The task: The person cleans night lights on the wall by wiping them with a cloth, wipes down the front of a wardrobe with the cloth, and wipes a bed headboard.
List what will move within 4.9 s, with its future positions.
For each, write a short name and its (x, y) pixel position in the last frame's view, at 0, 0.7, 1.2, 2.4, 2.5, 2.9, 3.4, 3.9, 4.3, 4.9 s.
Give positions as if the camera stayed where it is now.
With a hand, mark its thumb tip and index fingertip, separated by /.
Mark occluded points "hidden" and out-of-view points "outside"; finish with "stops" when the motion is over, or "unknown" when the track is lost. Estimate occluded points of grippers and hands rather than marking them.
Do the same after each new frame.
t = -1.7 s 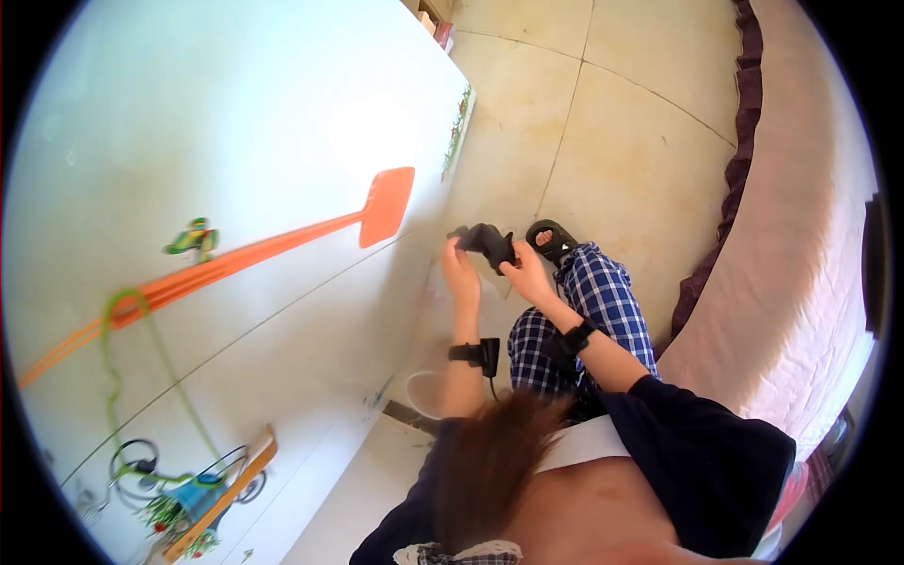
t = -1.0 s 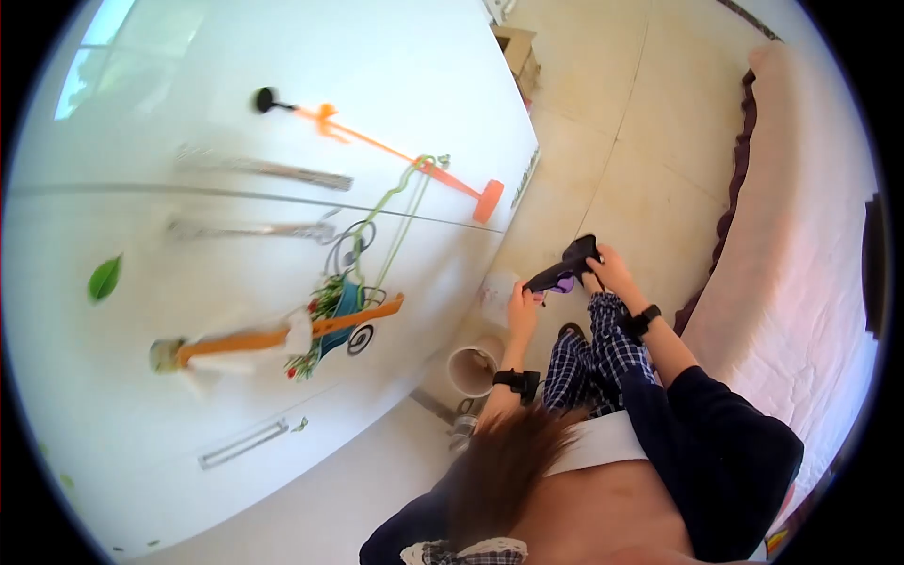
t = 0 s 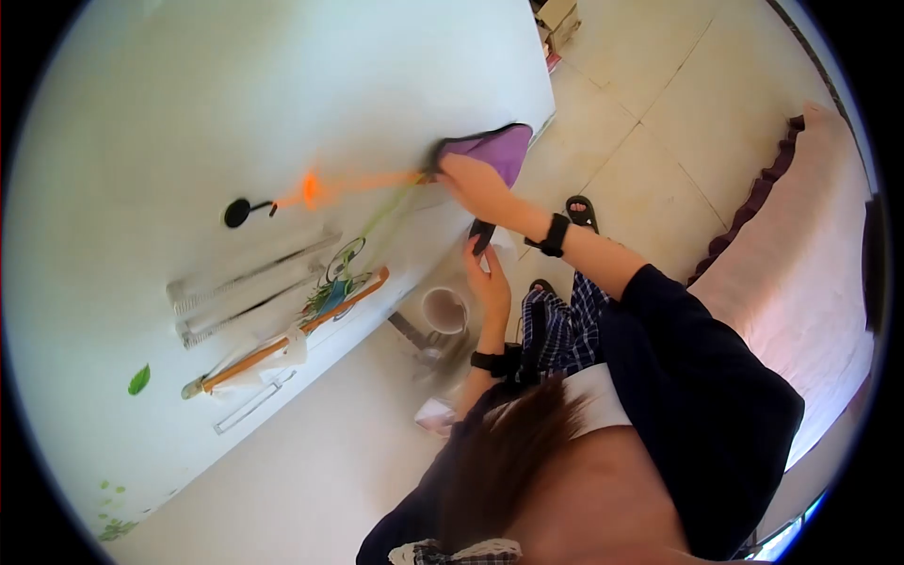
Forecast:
purple and dark gray cloth: (494, 153) (490, 177) (538, 189) (547, 516) (526, 542) (403, 464) (361, 355) (301, 435) (276, 457) (262, 475)
left hand: (492, 248)/(481, 238) (480, 248)/(470, 241) (539, 247)/(534, 236) (498, 471)/(485, 465) (498, 480)/(462, 480) (455, 421)/(413, 399) (367, 345)/(374, 330) (329, 430)/(317, 408) (286, 463)/(276, 448) (285, 473)/(274, 459)
right hand: (445, 177)/(452, 171) (437, 188)/(439, 184) (540, 120)/(537, 117) outside unknown

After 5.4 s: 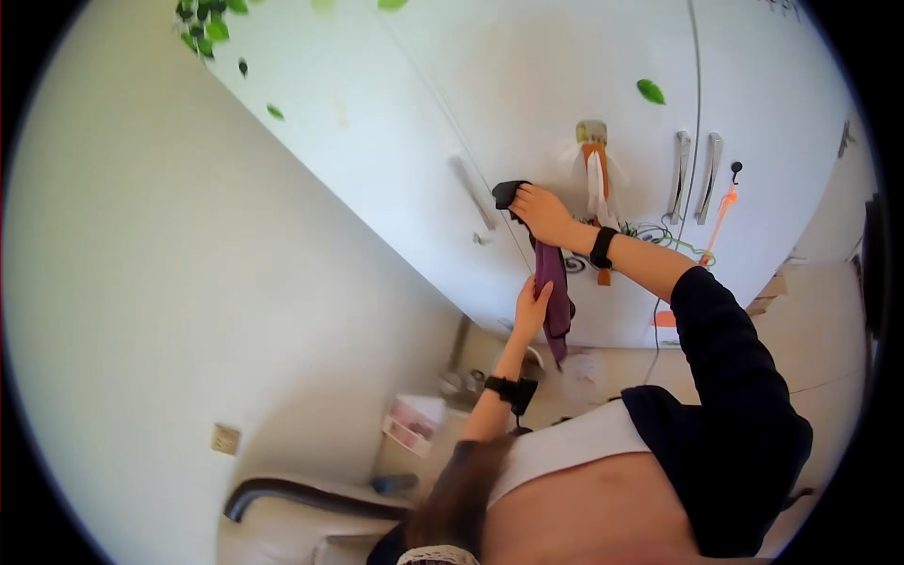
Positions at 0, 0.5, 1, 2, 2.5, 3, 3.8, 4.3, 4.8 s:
purple and dark gray cloth: (549, 268) (489, 176) (538, 98) (662, 1) outside (330, 157) (658, 49) (771, 172) (753, 127)
left hand: (547, 283)/(540, 273) (503, 202)/(487, 192) (541, 129)/(512, 107) (654, 32)/outside (365, 15)/(343, 9) (343, 165)/(332, 160) (660, 86)/(638, 69) (757, 215)/(742, 196) (757, 172)/(733, 154)
right hand: (519, 213)/(508, 200) (458, 123)/(442, 85) (502, 14)/outside unknown

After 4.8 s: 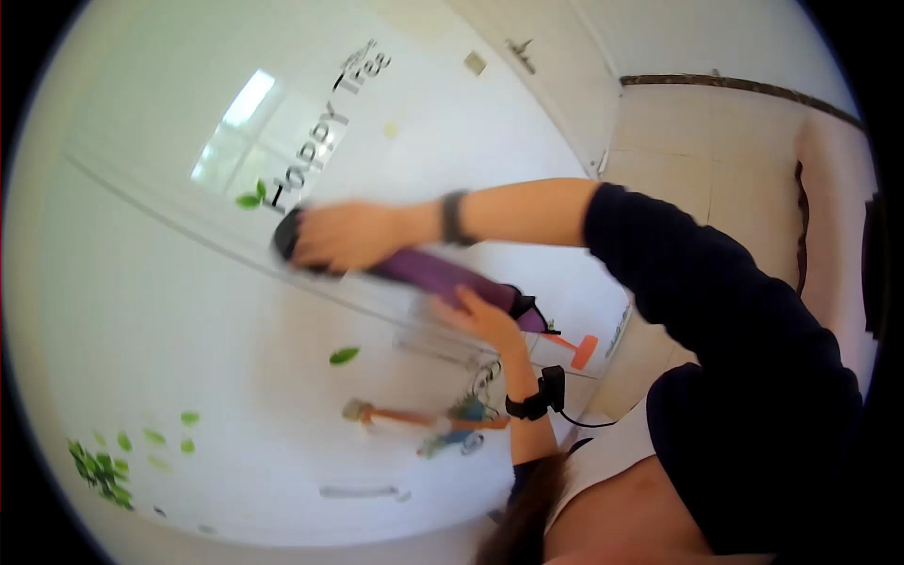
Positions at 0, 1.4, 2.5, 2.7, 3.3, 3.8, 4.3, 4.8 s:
purple and dark gray cloth: (418, 270) (439, 74) (223, 80) (288, 28) (178, 195) (297, 247) (501, 184) (488, 288)
left hand: (461, 286)/(438, 293) (469, 105)/(435, 107) (247, 84)/(218, 80) (306, 32)/(280, 26) (188, 196)/(165, 194) (352, 269)/(328, 270) (525, 225)/(506, 220) (519, 296)/(500, 300)
right hand: (335, 264)/(303, 255) (364, 28)/outside (154, 35)/(141, 25) outside (85, 141)/(73, 122) (191, 234)/(160, 235) (438, 137)/(425, 106) (418, 294)/(393, 294)

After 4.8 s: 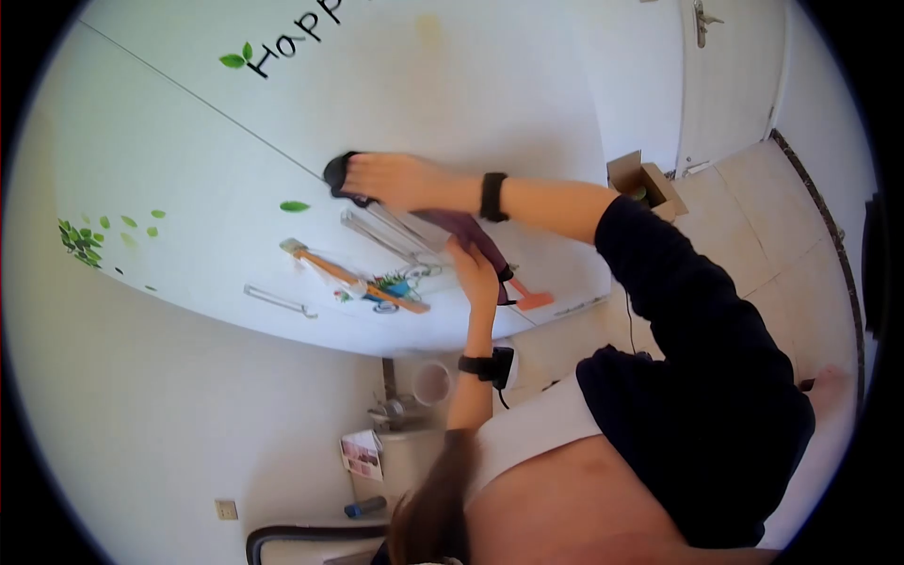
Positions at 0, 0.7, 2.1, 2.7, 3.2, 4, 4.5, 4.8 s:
purple and dark gray cloth: (446, 220) (536, 166) (578, 259) (563, 284) (477, 443) (383, 496) (311, 481) (303, 491)
left hand: (475, 242)/(460, 232) (543, 214)/(527, 196) (571, 319)/(570, 303) (501, 342)/(481, 339) (468, 454)/(460, 444) (401, 510)/(378, 495) (332, 487)/(329, 482) (316, 491)/(317, 488)
right hand: (373, 191)/(348, 182) (489, 98)/(484, 67) (576, 247)/(583, 211) (574, 339)/(532, 318) (495, 454)/(494, 441) (367, 485)/(378, 488) (297, 487)/(301, 488) (281, 493)/(284, 492)

